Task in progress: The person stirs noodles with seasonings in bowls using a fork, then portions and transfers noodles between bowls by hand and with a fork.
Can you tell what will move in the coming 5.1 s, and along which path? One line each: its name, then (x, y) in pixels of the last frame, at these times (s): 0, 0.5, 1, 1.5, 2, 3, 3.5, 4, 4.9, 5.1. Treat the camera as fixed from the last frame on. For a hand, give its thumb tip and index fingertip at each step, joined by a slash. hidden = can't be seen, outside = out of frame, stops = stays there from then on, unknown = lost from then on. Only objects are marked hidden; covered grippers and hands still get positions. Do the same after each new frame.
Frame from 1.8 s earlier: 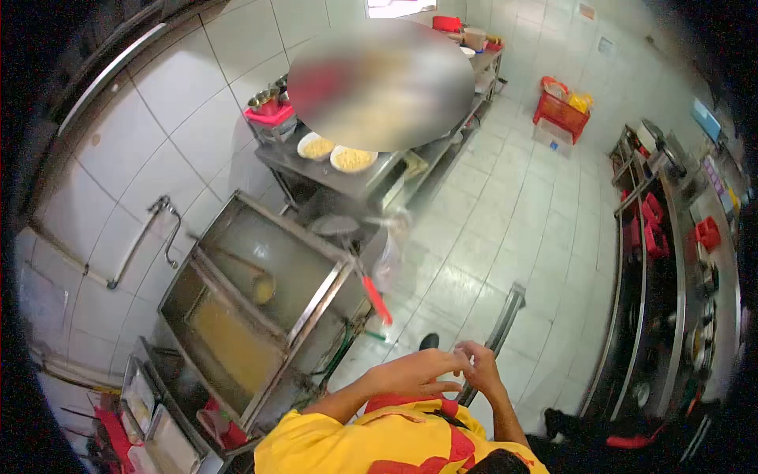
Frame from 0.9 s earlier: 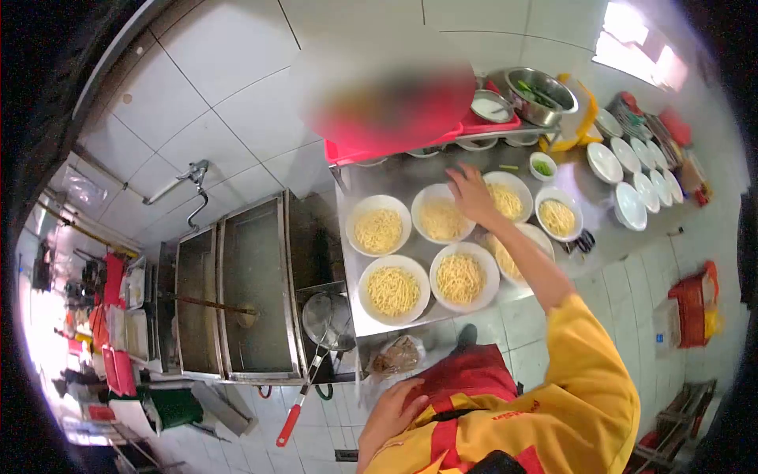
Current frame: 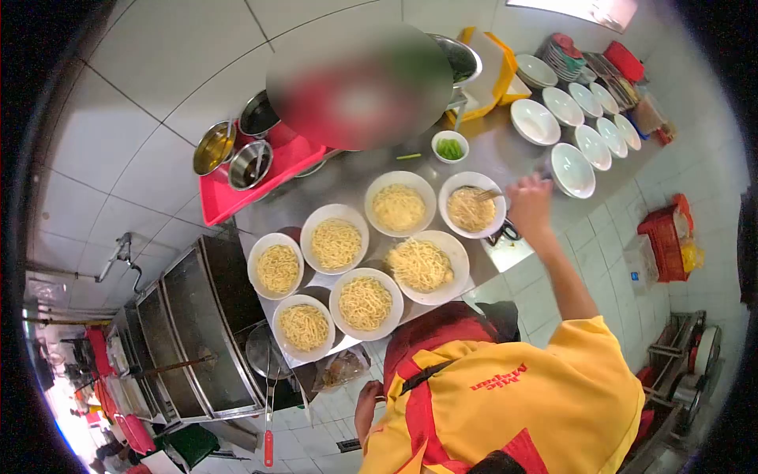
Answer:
metal fork: (495, 193) (523, 187) (495, 201) (516, 179) (514, 168) (510, 198) (509, 194) (523, 179) (514, 196) (504, 196)
portion of seasoned noodles: (470, 209) (482, 193) (467, 206) (479, 207) (477, 195) (470, 206) stops
left hand: (379, 384)/(384, 388) (363, 395)/(366, 399) (371, 383)/(374, 386) (421, 370)/(424, 372) (421, 374)/(424, 377) (403, 372)/(404, 371) (392, 367)/(395, 368) (395, 371)/(400, 375) (394, 366)/(398, 370) (394, 363)/(397, 366)
right hand: (515, 198)/(511, 193) (530, 192)/(529, 191) (507, 207)/(503, 202) (538, 181)/(535, 180) (523, 166)/(520, 165) (526, 196)/(523, 193) (514, 197)/(512, 195) (540, 176)/(537, 174) (529, 195)/(525, 192) (513, 197)/(509, 196)

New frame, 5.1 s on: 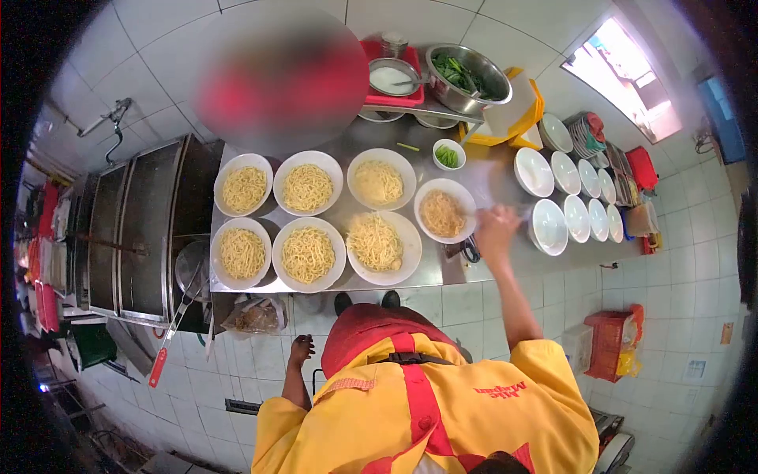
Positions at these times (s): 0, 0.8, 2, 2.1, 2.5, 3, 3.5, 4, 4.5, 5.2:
metal fork: (480, 213) (480, 206) (481, 213) (475, 223) (529, 176) (470, 219) (479, 218) (490, 213) (470, 221) (502, 208)
portion of seasoned noodles: (443, 213) (441, 213) (446, 209) (441, 213) (471, 188) (440, 212) stops
right hand: (487, 218)/(483, 216) (501, 218)/(497, 211) (488, 218)/(486, 217) (486, 225)/(485, 225) (543, 183)/(541, 184) (482, 223)/(480, 218) (486, 225)/(483, 224) (496, 218)/(497, 214) (490, 230)/(484, 223) (513, 221)/(510, 214)

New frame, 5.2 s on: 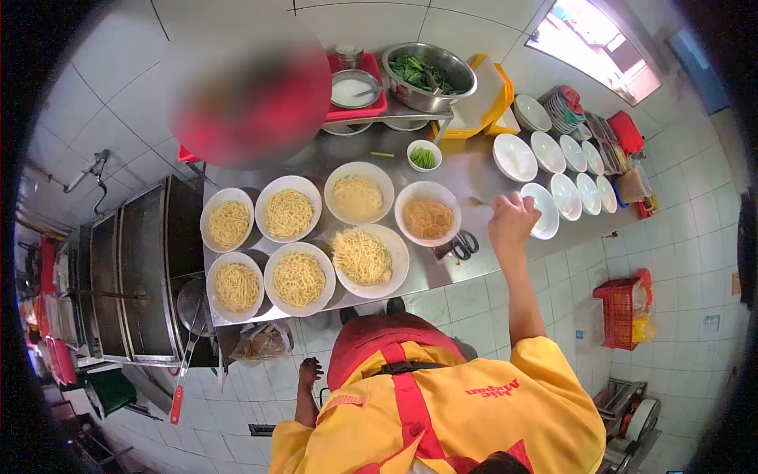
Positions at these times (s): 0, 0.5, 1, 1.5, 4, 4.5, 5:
metal fork: (483, 203) (467, 219) (451, 213) (460, 214) (471, 220) (457, 220) (475, 200)
right hand: (496, 214)/(492, 207) (472, 220)/(472, 220) (457, 220)/(454, 217) (470, 223)/(468, 219) (483, 223)/(482, 219) (468, 224)/(467, 221) (493, 214)/(490, 210)

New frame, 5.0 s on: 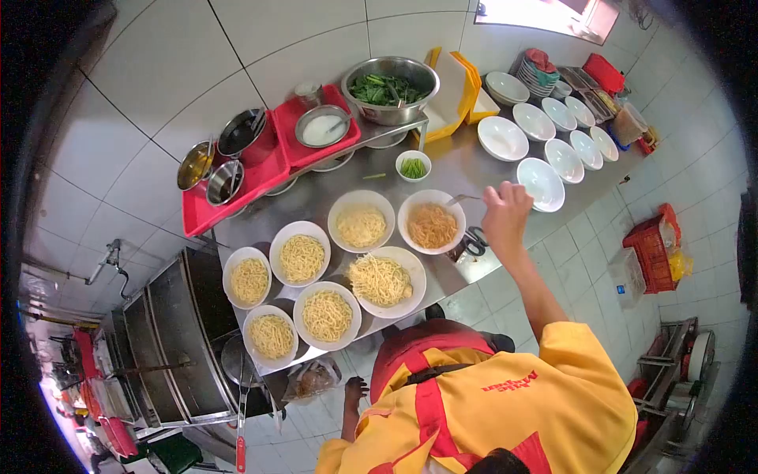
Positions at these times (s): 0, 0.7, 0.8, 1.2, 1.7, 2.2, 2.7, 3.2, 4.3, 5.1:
metal fork: (469, 198) (473, 203) (461, 204) (441, 211) (508, 191) (647, 187) (666, 168) (644, 155) (640, 127) hidden
white mixing bowl: (431, 222) (431, 222) (431, 222) (432, 221) (499, 198) (618, 193) (634, 171) (634, 152) (624, 141) (617, 122)
portion of seasoned noodles: (431, 225) (430, 225) (430, 225) (424, 228) (466, 210) (609, 196) (636, 170) (624, 158) (614, 139) (605, 131)
right hand: (490, 207)/(486, 203) (494, 211)/(490, 204) (479, 208)/(476, 201) (446, 206)/(448, 192) (517, 191)/(519, 188) (655, 201)/(655, 199) (670, 172)/(671, 174) (649, 158)/(650, 157) (643, 129)/(644, 129) (619, 111)/(618, 111)

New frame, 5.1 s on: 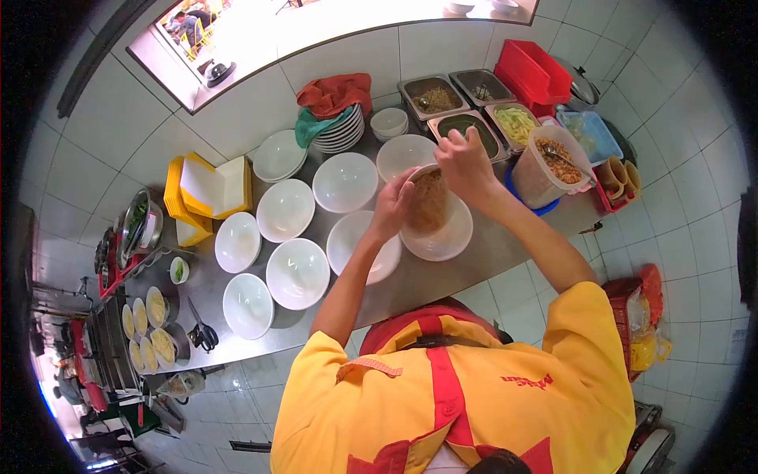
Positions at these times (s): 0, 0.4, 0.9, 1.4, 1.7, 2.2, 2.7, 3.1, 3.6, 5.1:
metal fork: hidden hidden (468, 193) (470, 197) (463, 197) (465, 197) (304, 276) (204, 328) (145, 335) (126, 388)
white mixing bowl: (422, 196) (436, 206) (446, 206) (442, 203) (441, 201) (351, 240) (236, 373) (187, 326) (172, 321) (172, 321)
portion of seasoned noodles: (429, 203) (439, 222) stops
left hand: (411, 182)/(420, 172) (431, 198)/(436, 182) (431, 212)/(447, 191) (427, 221)/(439, 199) (428, 220)/(432, 195) (315, 273)/(304, 250) (225, 400)/(229, 384) (176, 347)/(184, 337) (166, 360)/(171, 350) (80, 391)/(85, 391)
right hand: (447, 163)/(447, 163) (465, 193)/(469, 192) (478, 201)/(479, 201) (480, 203)/(481, 202) (475, 201)/(476, 198) (472, 195)/(474, 189) (443, 212)/(450, 205) (207, 326)/(208, 324) (145, 328)/(149, 327) (128, 396)/(131, 397)

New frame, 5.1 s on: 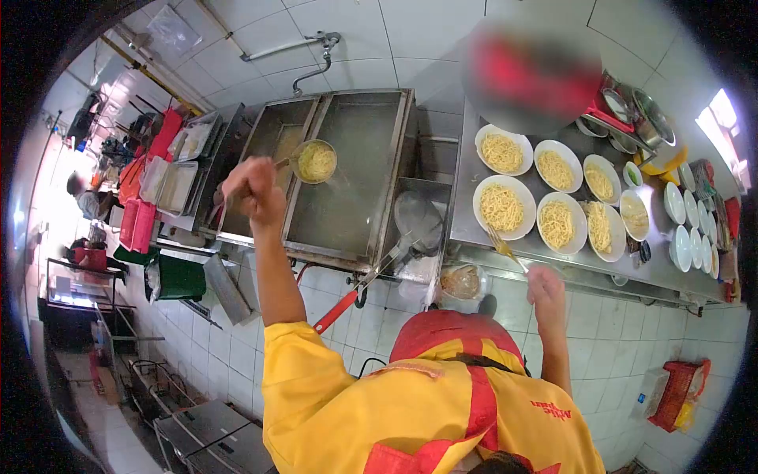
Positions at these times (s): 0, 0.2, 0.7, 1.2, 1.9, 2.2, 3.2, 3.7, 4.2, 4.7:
metal fork: (509, 252) (507, 256) (501, 262) (401, 197) (322, 138) (297, 101) (425, 175) (591, 204) (650, 223) (661, 218)
noodle strainer basket with wooden handle: (314, 162) (300, 159) (319, 170) (328, 187) (317, 178) (275, 146) (350, 194) (656, 296) (656, 196) hidden
portion of plain boiled noodles: (316, 164) (302, 160) (322, 170) (331, 190) (324, 178) (290, 144) (365, 204) (658, 305) (646, 222) (653, 222)
left hand: (253, 165)/(259, 185) (243, 208)/(258, 208) (281, 180)/(287, 196) (390, 283)/(356, 266) (255, 311)/(232, 303) (275, 367)/(274, 368) (372, 343)/(371, 344) (427, 333)/(427, 332) (463, 350)/(460, 349) (455, 365)/(453, 366)
right hand: (533, 274)/(529, 278) (528, 276)/(524, 279) (519, 274)/(515, 278) (406, 224)/(410, 238) (325, 167)/(326, 170) (307, 141)/(309, 138) (430, 228)/(438, 228) (651, 335)/(652, 340) (644, 255)/(644, 261) (655, 247)/(657, 249)

